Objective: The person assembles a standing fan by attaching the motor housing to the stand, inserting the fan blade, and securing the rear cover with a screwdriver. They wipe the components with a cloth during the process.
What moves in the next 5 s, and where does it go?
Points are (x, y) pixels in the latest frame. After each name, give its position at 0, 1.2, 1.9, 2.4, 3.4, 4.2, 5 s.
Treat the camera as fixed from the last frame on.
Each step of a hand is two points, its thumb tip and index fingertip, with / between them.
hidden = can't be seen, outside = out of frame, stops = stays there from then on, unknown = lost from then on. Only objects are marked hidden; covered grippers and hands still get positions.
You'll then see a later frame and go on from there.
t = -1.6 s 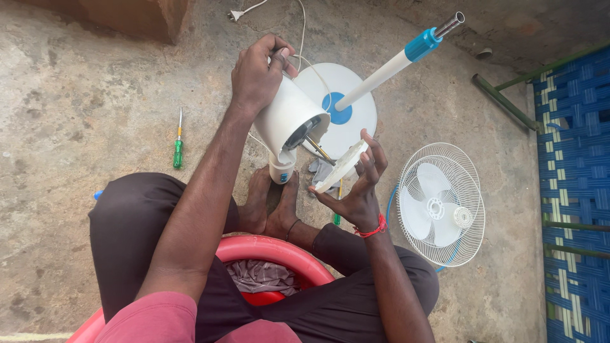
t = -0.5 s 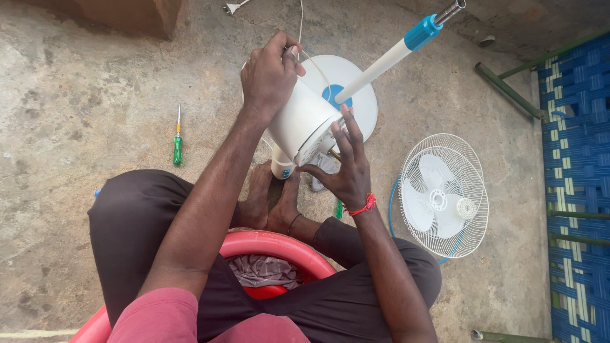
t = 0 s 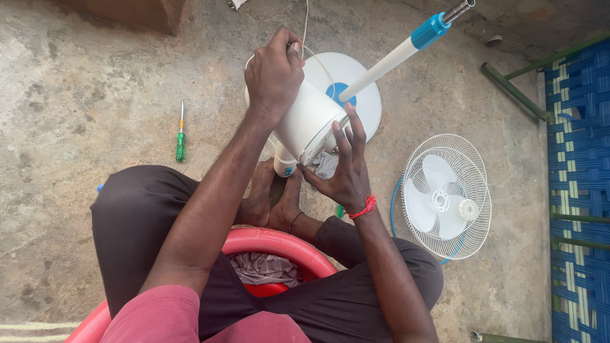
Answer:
white fan motor housing with neck: (305, 119) (309, 91) (307, 82) (314, 87) (312, 115) (318, 114) (306, 102)
white vented motor cover plate: (325, 142) (339, 121) (342, 105) (351, 110) (348, 136) (332, 128) (327, 116)
left hand: (293, 45)/(299, 45) (301, 116)/(282, 39) (302, 106)/(281, 33) (307, 112)/(288, 38) (310, 129)/(282, 62) (340, 134)/(312, 83) (340, 123)/(314, 73)
right hand: (298, 168)/(336, 121) (314, 148)/(358, 79) (310, 126)/(358, 66) (316, 139)/(372, 68) (311, 163)/(365, 93) (348, 122)/(339, 104) (327, 119)/(323, 113)

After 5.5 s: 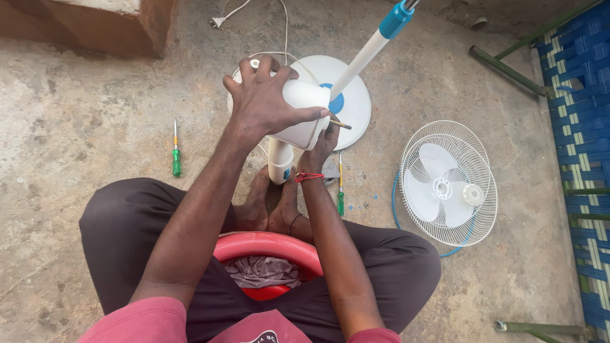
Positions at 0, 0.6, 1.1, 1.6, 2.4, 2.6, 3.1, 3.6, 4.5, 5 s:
white fan motor housing with neck: (294, 107) (294, 104) (290, 102) (292, 102) (257, 97) (245, 95) (244, 95) (253, 87) (257, 95) (255, 94)
white vented motor cover plate: (321, 121) (319, 114) (315, 111) (316, 110) (285, 114) (262, 120) (258, 118) (263, 116) (262, 122) (261, 121)
left hand: (322, 122)/(290, 79) (297, 147)/(288, 74) (282, 144)/(286, 73) (290, 142)/(287, 73) (257, 61)/(227, 28) (233, 55)/(226, 41) (247, 74)/(244, 70) (261, 99)/(257, 70) (257, 105)/(258, 73) (255, 104)/(261, 73)
right hand: (323, 120)/(324, 112) (285, 135)/(306, 118) (284, 132)/(300, 117) (289, 131)/(305, 114) (259, 138)/(299, 110) (245, 141)/(283, 116) (268, 138)/(280, 120) (281, 133)/(278, 118) (283, 111)/(272, 74) (282, 108)/(272, 74)

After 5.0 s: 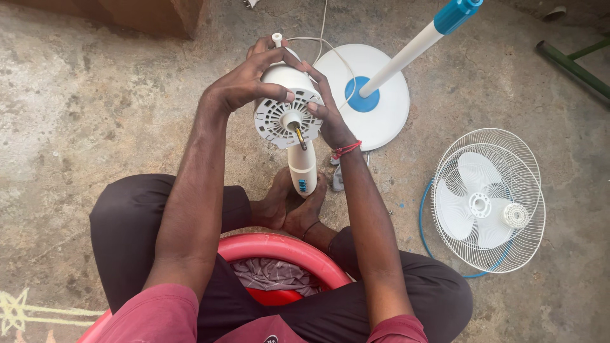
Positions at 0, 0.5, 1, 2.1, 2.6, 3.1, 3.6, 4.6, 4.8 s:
white fan motor housing with neck: (286, 88) (288, 88) (288, 89) (292, 89) (292, 91) (295, 90) (292, 88) (299, 96) (300, 100)
white vented motor cover plate: (289, 118) (291, 119) (291, 121) (293, 120) (293, 121) (296, 120) (302, 119) (304, 124) (310, 127)
left hand: (285, 100)/(295, 64) (287, 102)/(294, 59) (287, 107)/(297, 69) (294, 106)/(306, 74) (301, 103)/(306, 73) (306, 96)/(307, 70) (300, 66)/(306, 55) (307, 70)/(312, 60) (311, 66)/(311, 54)
right hand: (313, 107)/(307, 65) (307, 111)/(307, 73) (307, 111)/(310, 79) (321, 111)/(321, 84) (323, 108)/(316, 81) (325, 103)/(320, 80) (319, 118)/(322, 86) (285, 138)/(309, 73) (296, 135)/(307, 76)

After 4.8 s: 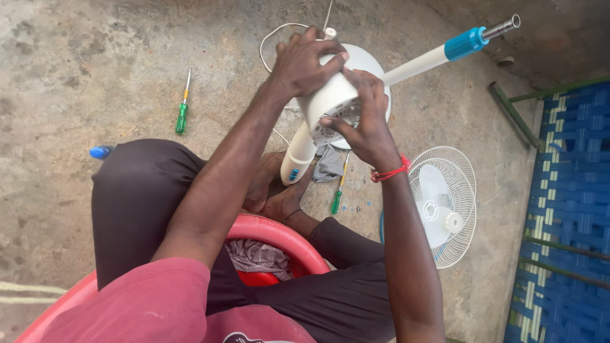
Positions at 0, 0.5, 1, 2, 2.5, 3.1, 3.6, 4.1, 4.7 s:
white fan motor housing with neck: (327, 91) (328, 84) (330, 85) (329, 86) (325, 79) (328, 83) (329, 83) (330, 80) (325, 79)
white vented motor cover plate: (337, 121) (339, 121) (341, 122) (338, 119) (342, 110) (343, 116) (345, 114) (347, 112) (342, 113)
left hand: (342, 61)/(340, 48) (331, 46)/(331, 41) (329, 44)/(330, 40) (328, 46)/(327, 45) (313, 35)/(315, 39) (318, 39)/(320, 50) (317, 40)/(317, 54) (317, 40)/(315, 53) (311, 38)/(308, 47)
right hand: (321, 126)/(346, 71) (323, 122)/(349, 72) (320, 132)/(352, 73) (305, 132)/(354, 79) (316, 151)/(373, 110) (311, 139)/(377, 107) (310, 143)/(378, 106) (320, 137)/(382, 94) (313, 134)/(377, 92)

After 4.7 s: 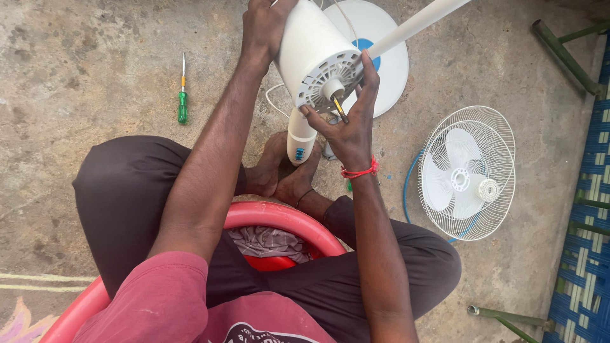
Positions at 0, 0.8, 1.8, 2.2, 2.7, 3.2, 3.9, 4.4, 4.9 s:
white fan motor housing with neck: (311, 46) (311, 47) (345, 38) (342, 40) (331, 38) (276, 53) (269, 54) (266, 55) (286, 54)
white vented motor cover plate: (330, 84) (331, 81) (368, 66) (363, 64) (353, 70) (275, 98) (271, 98) (266, 99) (304, 88)
left hand: outside/(293, 9) outside/(289, 6) (337, 92)/outside (329, 83)/outside (304, 11)/outside (287, 8)/outside (277, 2)/(270, 11) outside/(260, 4) outside
right hand: (301, 112)/(367, 54) (288, 113)/(368, 66) (332, 97)/(383, 63) (327, 93)/(384, 62) (319, 106)/(383, 65) (306, 121)/(316, 83) (295, 115)/(310, 78) (291, 113)/(305, 79) (318, 114)/(373, 68)

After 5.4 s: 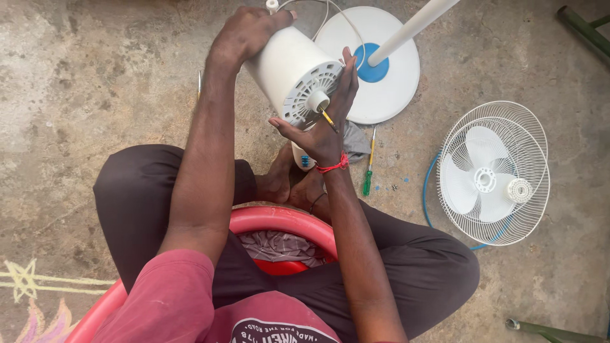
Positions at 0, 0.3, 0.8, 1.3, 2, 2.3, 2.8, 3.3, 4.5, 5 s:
white vented motor cover plate: (314, 95) (314, 90) (319, 91) (301, 90) (299, 97) (293, 101) stops
left hand: (290, 16)/(281, 33) (280, 14)/(279, 24) (281, 15)/(275, 24) (274, 8)/(273, 25) (280, 13)/(277, 25) (280, 15)/(281, 28) (282, 19)/(281, 24) (280, 17)/(278, 24) stops
right hand: (269, 123)/(355, 59) (276, 112)/(351, 54) (276, 104)/(353, 68) (348, 102)/(327, 81) (322, 108)/(328, 81) (327, 111)/(326, 78) (323, 112)/(322, 83) (319, 106)/(324, 81) (322, 107)/(328, 96) (317, 105)/(323, 99)

